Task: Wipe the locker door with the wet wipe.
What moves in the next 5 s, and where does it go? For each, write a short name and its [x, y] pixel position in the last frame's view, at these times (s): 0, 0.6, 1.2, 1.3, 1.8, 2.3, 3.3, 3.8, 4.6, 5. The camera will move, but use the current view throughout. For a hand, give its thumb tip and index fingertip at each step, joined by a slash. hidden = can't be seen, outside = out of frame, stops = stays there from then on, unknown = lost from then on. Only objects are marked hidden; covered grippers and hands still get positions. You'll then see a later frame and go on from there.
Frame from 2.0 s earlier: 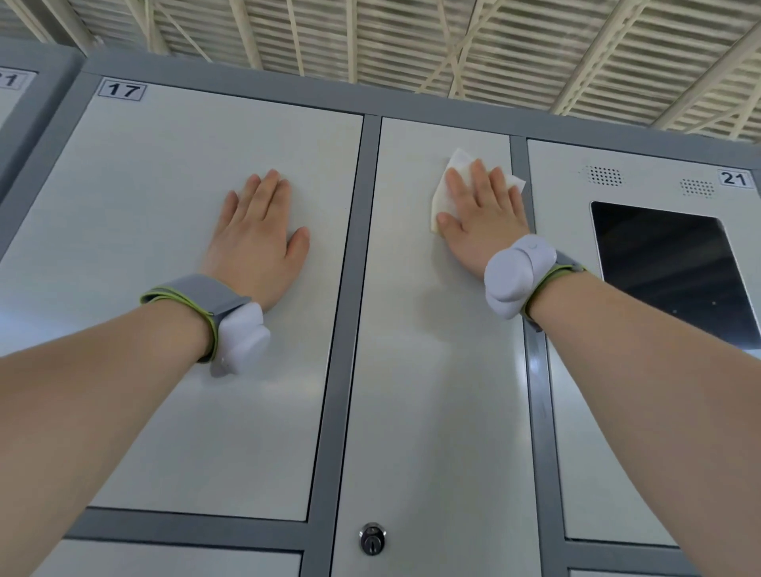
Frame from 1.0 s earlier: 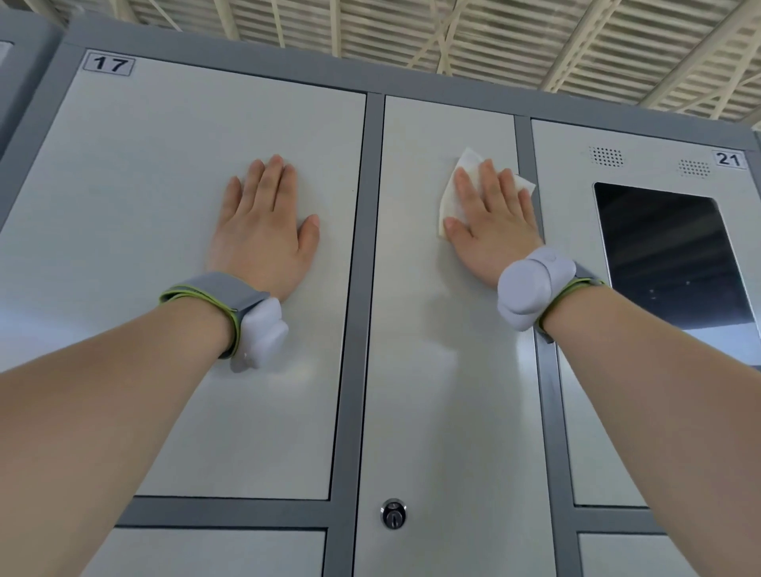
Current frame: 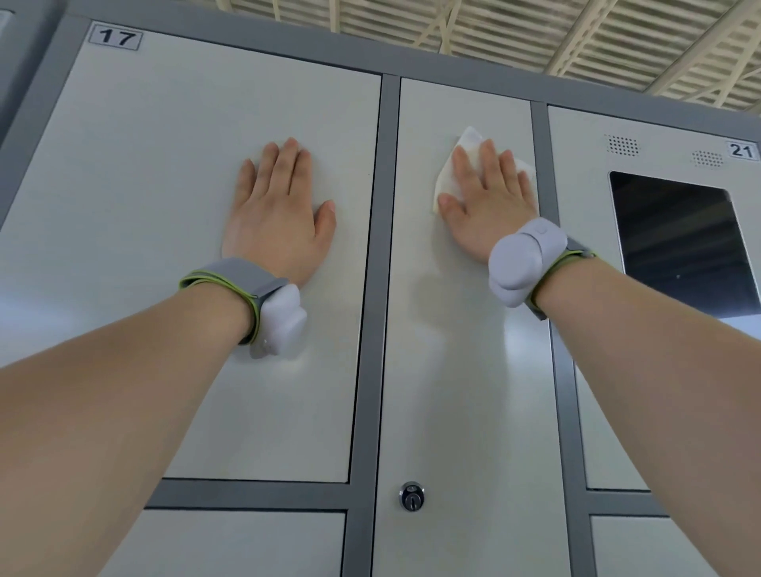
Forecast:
white wet wipe: [477, 171] [442, 181] [411, 199] [408, 220] [422, 234] [451, 232] [495, 221] [499, 224] [456, 253] [425, 263]
left hand: [323, 197]/[296, 146] [315, 205]/[298, 147] [310, 221]/[297, 159] [310, 223]/[298, 162] [307, 227]/[295, 167] [308, 226]/[291, 170] [305, 233]/[288, 180] [310, 240]/[289, 184] [305, 256]/[289, 200] [300, 274]/[287, 217]
right hand: [445, 194]/[457, 147] [411, 204]/[420, 153] [386, 226]/[378, 170] [386, 247]/[372, 190] [394, 264]/[386, 203] [422, 260]/[421, 200] [462, 244]/[472, 189] [466, 247]/[476, 192] [425, 281]/[428, 217] [392, 293]/[391, 228]

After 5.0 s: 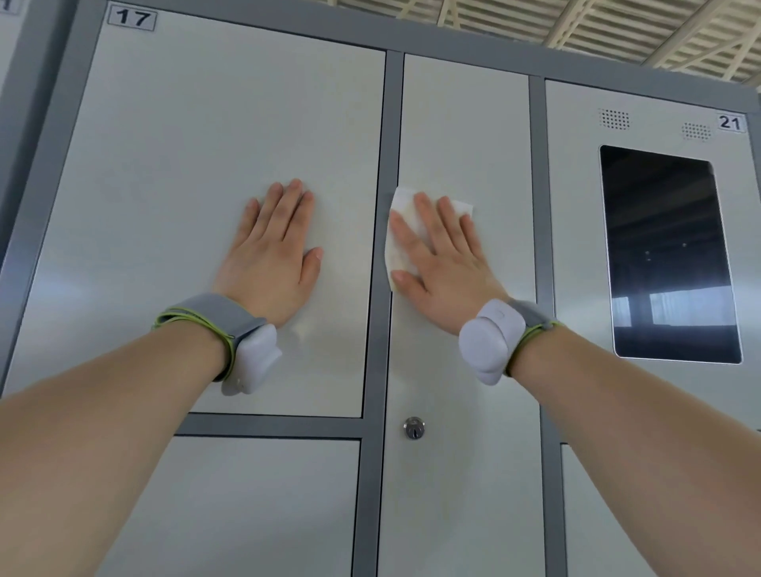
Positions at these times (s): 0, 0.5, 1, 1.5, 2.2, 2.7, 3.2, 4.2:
white wet wipe: [427, 234] [419, 232] [425, 246] [438, 256] [479, 247] [492, 250] [488, 268] [428, 277]
left hand: [316, 245]/[302, 193] [315, 254]/[302, 199] [314, 263]/[301, 208] [315, 267]/[300, 216] [313, 270]/[298, 221] [312, 271]/[296, 223] [313, 276]/[297, 225] [313, 300]/[299, 247]
right hand: [397, 261]/[396, 202] [388, 262]/[383, 203] [390, 278]/[386, 218] [405, 292]/[399, 233] [446, 277]/[447, 221] [461, 280]/[465, 222] [455, 302]/[458, 241] [397, 302]/[390, 250]

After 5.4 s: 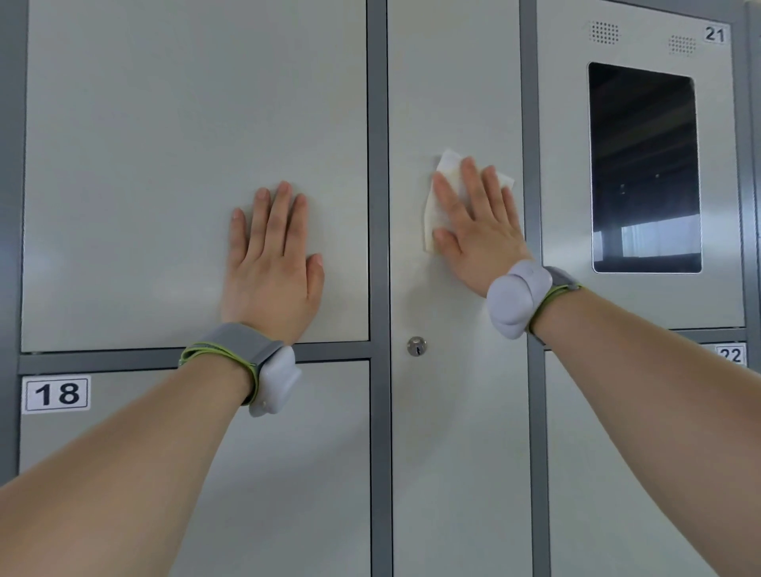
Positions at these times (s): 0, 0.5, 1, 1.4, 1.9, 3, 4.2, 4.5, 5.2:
white wet wipe: [464, 200] [476, 206] [487, 206] [483, 233] [484, 258] [493, 265] [453, 238] [439, 249] [426, 264]
left hand: [312, 251]/[293, 197] [310, 255]/[291, 201] [310, 257]/[292, 206] [310, 259]/[291, 207] [317, 273]/[289, 221] [320, 276]/[289, 224] stops
right hand: [440, 225]/[438, 172] [452, 231]/[454, 174] [460, 231]/[461, 177] [460, 261]/[451, 210] [464, 291]/[451, 236] [470, 298]/[457, 241] [427, 269]/[420, 213] [415, 285]/[402, 229] [404, 297]/[389, 242]

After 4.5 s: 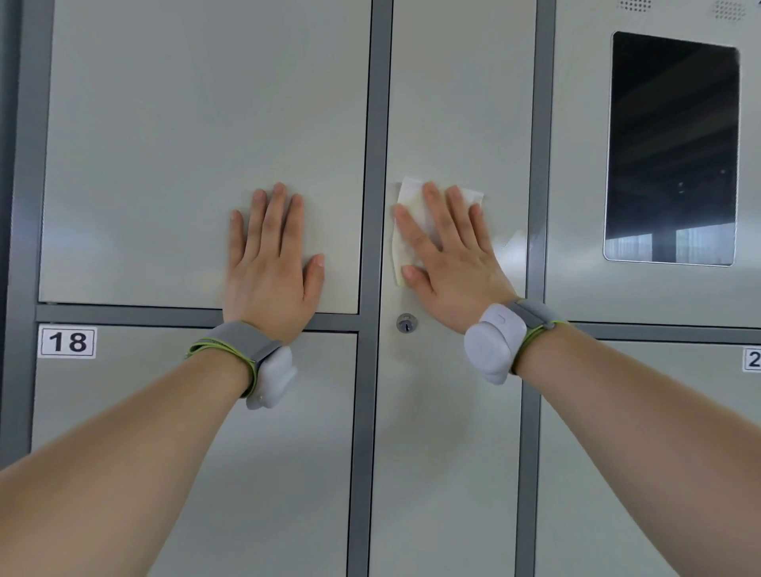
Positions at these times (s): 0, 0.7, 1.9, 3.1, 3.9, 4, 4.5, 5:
white wet wipe: [434, 226] [420, 242] [420, 246] [449, 256] [472, 306] [484, 270] [496, 283] [504, 296]
left hand: [315, 251]/[289, 197] [313, 253]/[291, 199] [304, 263]/[291, 211] [303, 265]/[290, 213] [309, 271]/[290, 216] [310, 274]/[290, 219] [313, 279]/[289, 222] [316, 287]/[290, 229]
right hand: [408, 262]/[399, 205] [396, 273]/[385, 219] [390, 277]/[387, 221] [415, 287]/[425, 229] [440, 335]/[443, 277] [447, 303]/[461, 243] [459, 318]/[468, 256] [470, 330]/[478, 269]

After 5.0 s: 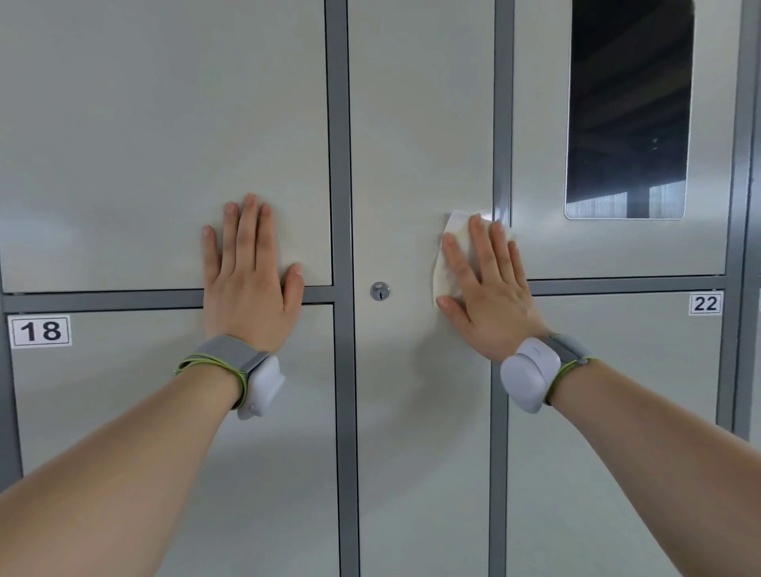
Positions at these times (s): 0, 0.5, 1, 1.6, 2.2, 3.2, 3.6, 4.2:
white wet wipe: [472, 259] [470, 272] [462, 275] [454, 288] [442, 314] [424, 298] [425, 276] [403, 311]
left hand: [288, 261]/[257, 205] [292, 268]/[256, 214] [296, 277]/[258, 222] [301, 291]/[260, 237] [301, 298]/[260, 242] [297, 303]/[263, 245] [298, 311]/[266, 255] [294, 323]/[268, 266]
right hand: [441, 293]/[447, 235] [439, 307]/[445, 250] [429, 307]/[436, 250] [423, 325]/[425, 267] [417, 352]/[408, 294] [406, 326]/[395, 273] [408, 303]/[406, 248] [378, 342]/[377, 284]

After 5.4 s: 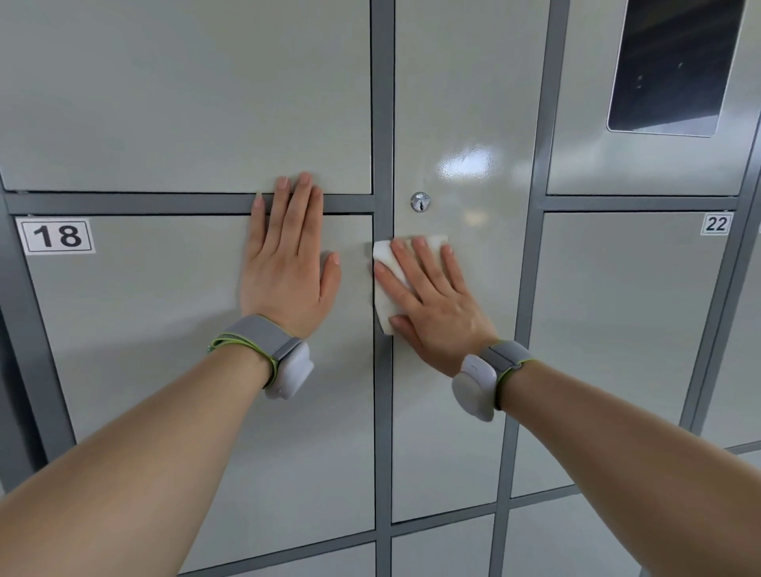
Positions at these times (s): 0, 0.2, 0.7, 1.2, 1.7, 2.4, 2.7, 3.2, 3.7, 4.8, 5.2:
white wet wipe: [411, 282] [419, 255] [461, 238] [458, 286] [494, 272] [504, 274] [500, 277] [490, 282] [478, 284] [448, 297] [454, 278]
left hand: [329, 245]/[308, 183] [330, 246]/[308, 182] [331, 247]/[308, 184] [332, 247]/[306, 184] [335, 247]/[306, 184] [332, 277]/[310, 217] [334, 279]/[310, 220] [331, 285]/[311, 225] [331, 291]/[312, 231] [329, 310]/[314, 252] [331, 315]/[314, 257]
right hand: [395, 310]/[380, 257] [400, 285]/[395, 229] [444, 262]/[443, 209] [455, 315]/[441, 268] [476, 300]/[476, 256] [484, 301]/[489, 257] [478, 305]/[486, 258] [464, 306]/[479, 259] [452, 314]/[464, 262] [434, 340]/[432, 280] [432, 313]/[444, 254]

